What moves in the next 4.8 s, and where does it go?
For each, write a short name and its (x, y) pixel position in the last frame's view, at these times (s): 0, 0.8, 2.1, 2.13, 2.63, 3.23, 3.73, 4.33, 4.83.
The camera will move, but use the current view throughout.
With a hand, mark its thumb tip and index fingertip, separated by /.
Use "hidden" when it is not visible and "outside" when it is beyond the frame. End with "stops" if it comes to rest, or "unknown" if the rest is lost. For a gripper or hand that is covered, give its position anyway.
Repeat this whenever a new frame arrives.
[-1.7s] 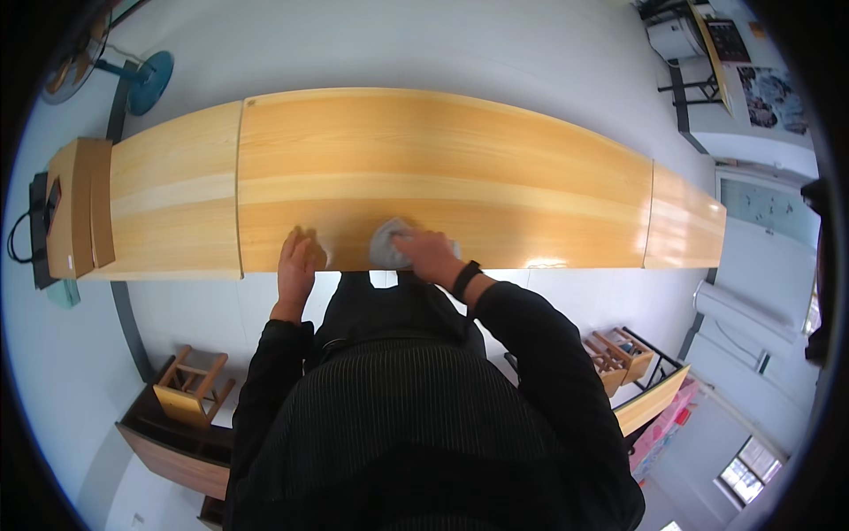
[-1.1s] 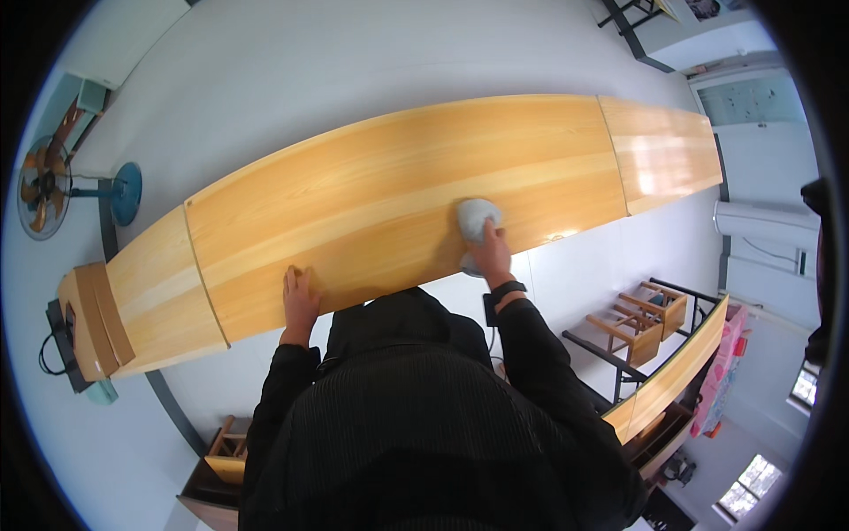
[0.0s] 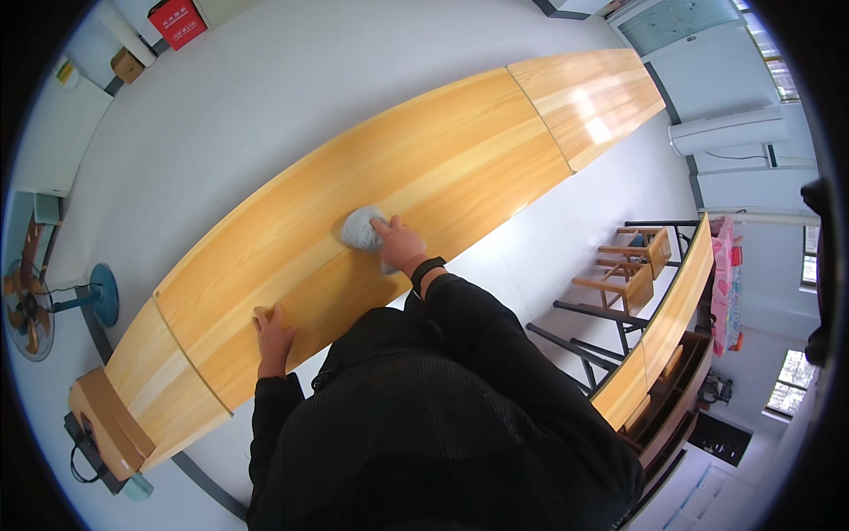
light gray cleaning cloth: (367, 232) (549, 168) (518, 166) (526, 163) (545, 134) (557, 85) (551, 133) (548, 133) (613, 102)
left hand: (292, 329)/(277, 304) (386, 280)/(370, 245) (418, 243)/(397, 214) (423, 241)/(403, 211) (498, 200)/(485, 165) (501, 201)/(487, 164) (500, 199)/(486, 162) (533, 172)/(522, 146) (539, 166)/(533, 147)
right hand: (384, 246)/(375, 222) (546, 175)/(555, 166) (526, 181)/(523, 162) (533, 176)/(532, 158) (555, 148)/(551, 130) (555, 91)/(558, 81) (558, 144)/(554, 126) (560, 143)/(553, 126) (610, 103)/(616, 98)

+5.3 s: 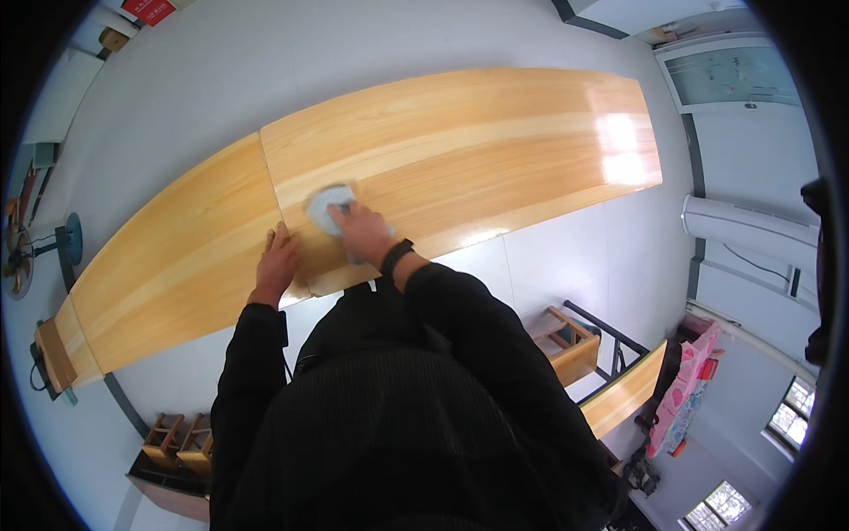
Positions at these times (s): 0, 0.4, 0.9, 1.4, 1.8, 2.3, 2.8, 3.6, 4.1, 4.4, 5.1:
light gray cleaning cloth: (336, 214) (516, 202) (324, 263) (432, 251) (531, 187) (388, 181) (500, 112) (479, 113) (334, 194) (430, 141) (288, 178)
left hand: (294, 257)/(298, 238) (296, 254)/(300, 234) (284, 252)/(297, 232) (306, 263)/(297, 229) (316, 258)/(293, 228) (327, 258)/(298, 229) (337, 259)/(314, 226) (334, 269)/(318, 232) stops
right hand: (354, 226)/(339, 201) (499, 205)/(519, 191) (341, 280)/(326, 255) (443, 269)/(439, 243) (523, 190)/(540, 180) (401, 199)/(394, 172) (487, 115)/(508, 101) (465, 122)/(485, 102) (351, 208)/(334, 185) (428, 158)/(432, 127) (302, 185)/(289, 162)

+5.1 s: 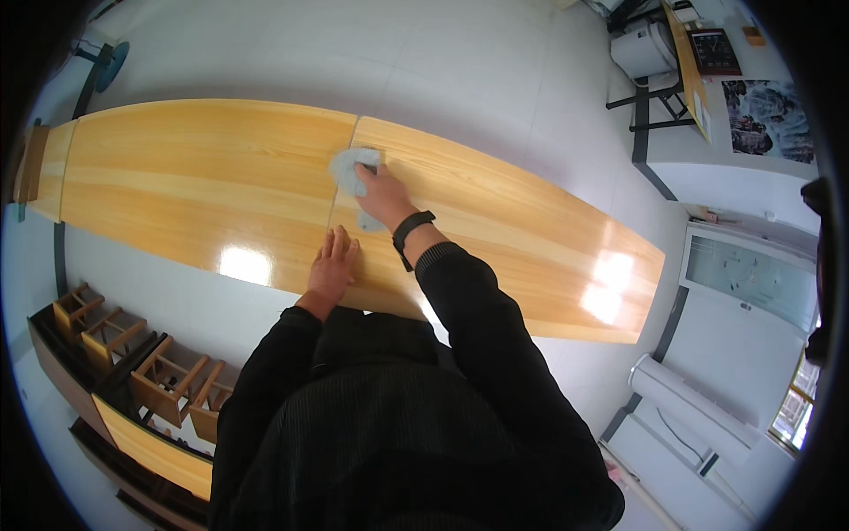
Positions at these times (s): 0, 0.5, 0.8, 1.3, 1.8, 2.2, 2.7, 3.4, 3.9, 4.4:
light gray cleaning cloth: (358, 177) (420, 146) (363, 154) (465, 190) (433, 208) (353, 251) (476, 251) (539, 234) (599, 249) (494, 190)
left hand: (350, 278)/(356, 240) (354, 278)/(359, 242) (356, 279)/(359, 242) (353, 278)/(360, 240) (348, 269)/(357, 241) (324, 242)/(324, 229) (392, 272)/(400, 252) (440, 280)/(455, 241) stops
right hand: (366, 193)/(368, 163) (406, 155)/(427, 135) (358, 173)/(368, 144) (461, 205)/(477, 181) (416, 222)/(444, 201) (359, 274)/(356, 242) (473, 271)/(489, 245) (535, 250)/(546, 232) (592, 251)/(605, 247) (494, 205)/(506, 180)

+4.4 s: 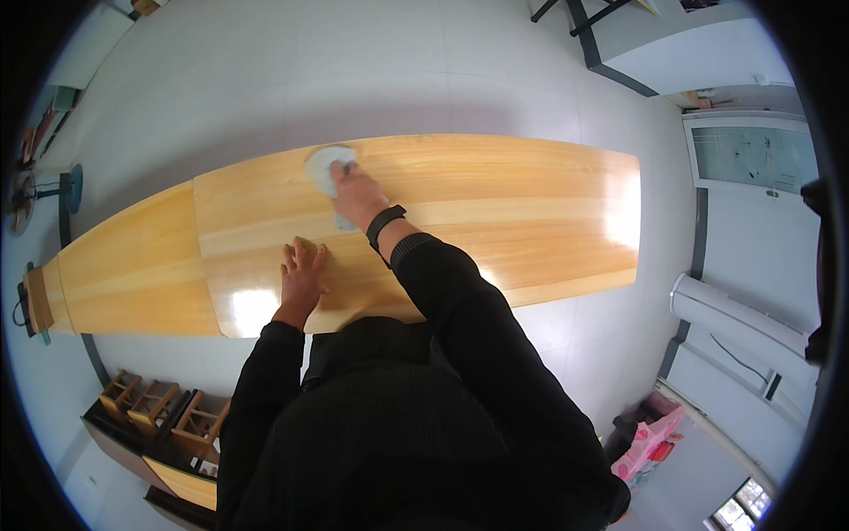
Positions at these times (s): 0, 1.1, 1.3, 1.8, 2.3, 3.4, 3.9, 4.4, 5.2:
light gray cleaning cloth: (334, 177) (482, 208) (567, 245) (395, 268) (443, 274) (583, 269) (491, 260) (588, 267) (608, 271)
left hand: (326, 291)/(321, 246) (321, 289)/(320, 243) (320, 289)/(320, 244) (320, 284)/(320, 241) (316, 290)/(319, 255) (393, 302)/(390, 266) (399, 304)/(395, 260) stops
right hand: (340, 192)/(345, 159) (481, 225)/(498, 199) (557, 243)/(577, 239) (403, 286)/(414, 256) (433, 290)/(455, 268) (577, 273)/(590, 264) (496, 277)/(505, 249) (578, 272)/(593, 264) (604, 273)/(617, 271)

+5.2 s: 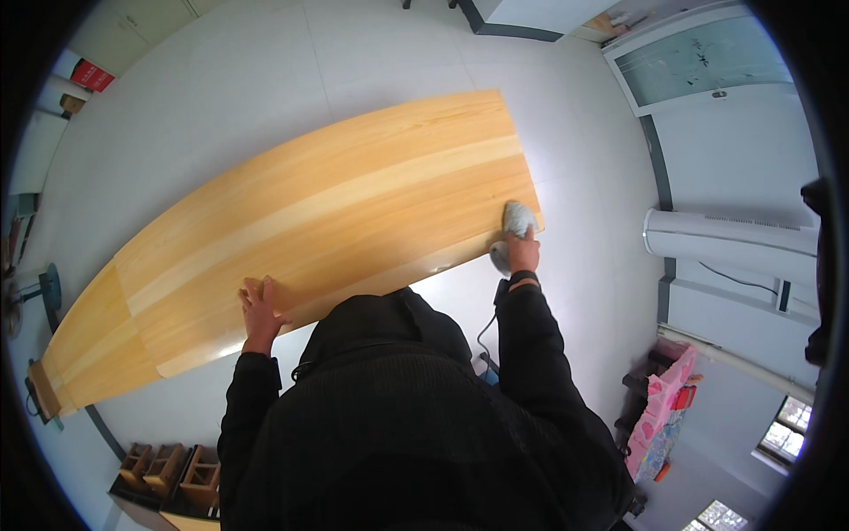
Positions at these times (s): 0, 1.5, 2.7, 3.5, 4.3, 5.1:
light gray cleaning cloth: (515, 230) (437, 192) (489, 114) (447, 130) (490, 117) (325, 194)
left hand: (287, 321)/(266, 277) (312, 293)/(285, 256) (318, 293)/(289, 254) stops
right hand: (509, 233)/(529, 225) (441, 207)/(443, 178) (474, 111)/(495, 109) (441, 144)/(450, 122) (486, 116)/(498, 111) (338, 203)/(327, 182)

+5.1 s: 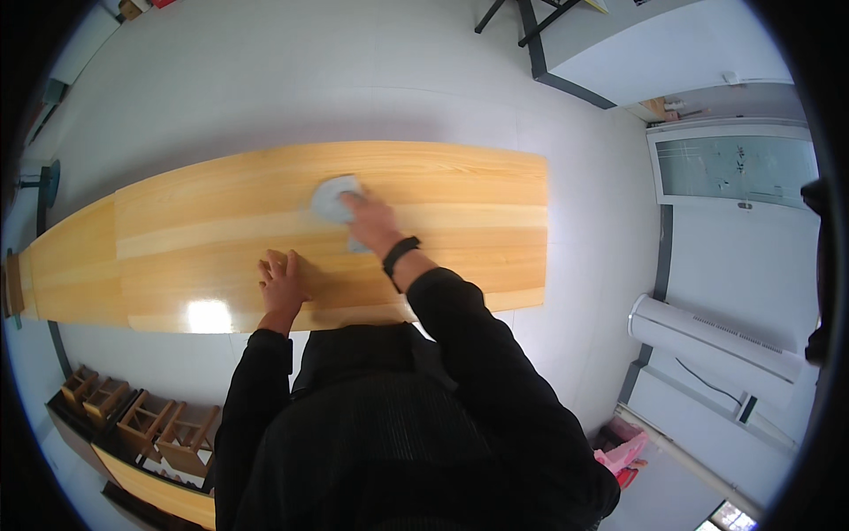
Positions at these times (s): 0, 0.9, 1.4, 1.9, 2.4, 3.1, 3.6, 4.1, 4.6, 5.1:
light gray cleaning cloth: (341, 206) (351, 257) (514, 255) (529, 249) (461, 173) (468, 211) (505, 196) (335, 174) (471, 207) (419, 224)
right hand: (351, 219)/(347, 194) (368, 278)/(359, 254) (505, 264)/(524, 250) (520, 256)/(540, 244) (453, 189)/(466, 164) (460, 227)/(476, 206) (493, 200)/(518, 187) (330, 192)/(334, 161) (464, 218)/(484, 197) (404, 236)/(432, 213)

